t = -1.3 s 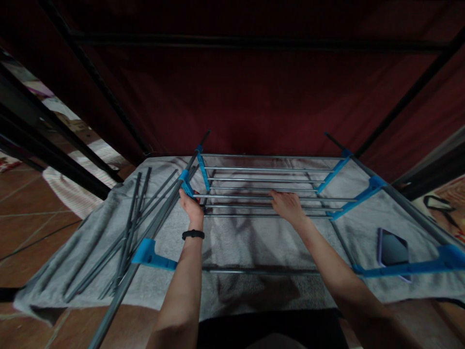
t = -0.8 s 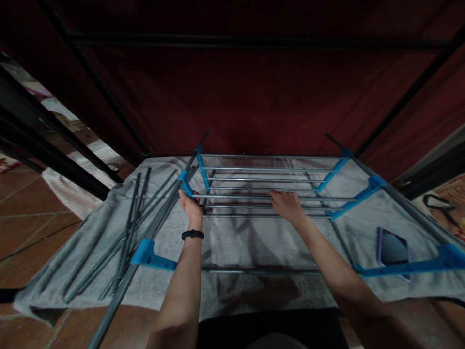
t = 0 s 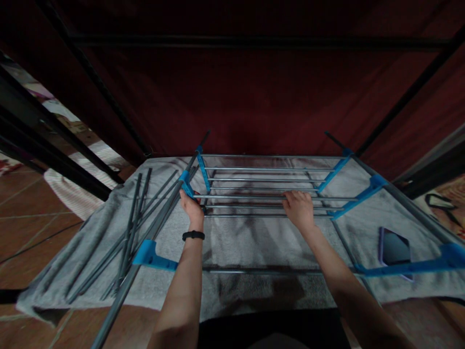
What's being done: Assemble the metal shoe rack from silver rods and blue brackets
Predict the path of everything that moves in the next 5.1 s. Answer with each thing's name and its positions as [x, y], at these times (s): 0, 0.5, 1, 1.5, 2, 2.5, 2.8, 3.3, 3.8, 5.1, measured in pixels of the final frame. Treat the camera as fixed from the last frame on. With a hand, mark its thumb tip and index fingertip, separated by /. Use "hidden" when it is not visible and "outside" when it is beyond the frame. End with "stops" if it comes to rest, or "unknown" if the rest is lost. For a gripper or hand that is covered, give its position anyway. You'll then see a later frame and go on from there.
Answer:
right hand: [286, 199]/[283, 197] [284, 197]/[283, 197] [285, 199]/[282, 195] [284, 200]/[283, 197] [284, 199]/[281, 196] [285, 198]/[285, 198] [287, 198]/[287, 199] [288, 199]/[285, 196] [288, 199]/[286, 196] [257, 200]/[263, 201]

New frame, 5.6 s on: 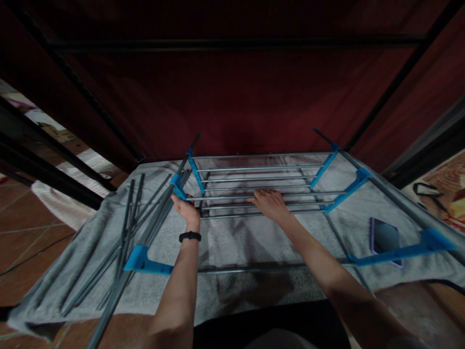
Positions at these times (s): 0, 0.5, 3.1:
right hand: [249, 200]/[256, 200] [252, 200]/[255, 199] [277, 200]/[275, 197]

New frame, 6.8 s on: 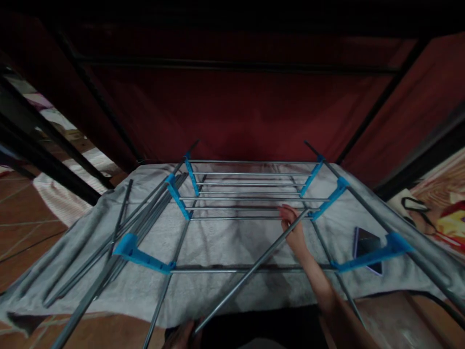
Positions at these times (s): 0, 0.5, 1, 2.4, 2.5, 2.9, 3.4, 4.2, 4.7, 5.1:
silver metal rod: [247, 277] [252, 260] [252, 239] [245, 195] [246, 192] [245, 188] [242, 180] [245, 182] [249, 183] [250, 183]
right hand: [281, 221]/[279, 212] [305, 214]/[303, 212] [318, 198]/[316, 200] [325, 194]/[327, 194] [330, 199]/[337, 196] [333, 197]/[338, 186] [333, 198]/[337, 185] [324, 202]/[340, 189] [291, 220]/[290, 204] [262, 209]/[251, 194]

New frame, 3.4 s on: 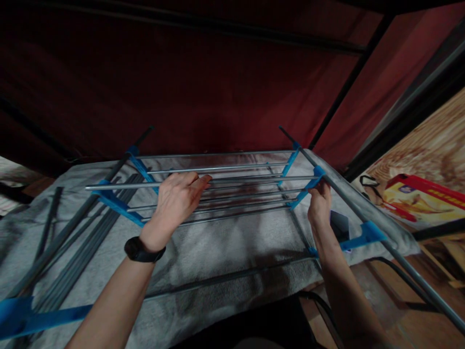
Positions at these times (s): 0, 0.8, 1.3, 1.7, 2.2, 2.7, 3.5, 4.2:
metal shoe rack with blue brackets: [222, 211] [223, 214] [221, 220] [221, 220] [214, 222] [214, 221] stops
silver metal rod: [207, 182] [213, 183] [217, 185] [218, 186] [221, 184] [220, 185] [225, 187] [226, 187]
left hand: [207, 186]/[209, 178] [205, 187]/[211, 181] [181, 201]/[187, 181] [123, 215]/[105, 213] [105, 194]/[113, 188] unknown
right hand: [310, 189]/[313, 176] [301, 194]/[315, 179] [270, 220]/[267, 203] [236, 216]/[220, 200] [179, 195]/[167, 182] [120, 198]/[115, 189] [115, 200]/[119, 199] [117, 202]/[123, 203]

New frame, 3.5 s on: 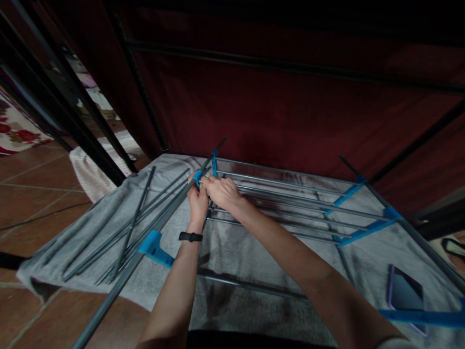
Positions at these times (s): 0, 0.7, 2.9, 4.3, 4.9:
left hand: [203, 181]/[202, 174] [205, 184]/[203, 185] stops
right hand: [206, 184]/[205, 184] [206, 186]/[206, 188] [247, 196]/[249, 194] [275, 204]/[271, 193] [263, 234]/[258, 227]

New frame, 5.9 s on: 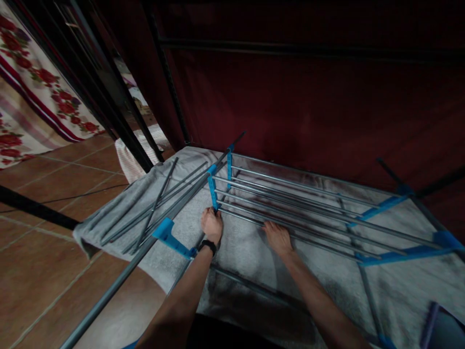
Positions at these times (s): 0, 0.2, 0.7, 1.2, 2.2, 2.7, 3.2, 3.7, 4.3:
right hand: [263, 228]/[265, 230] [263, 228]/[265, 231] [263, 228]/[265, 231] [263, 228]/[265, 231] [263, 228]/[265, 231] [263, 228]/[265, 231] [262, 228]/[264, 231] [262, 228]/[263, 229] [276, 233]/[276, 232]

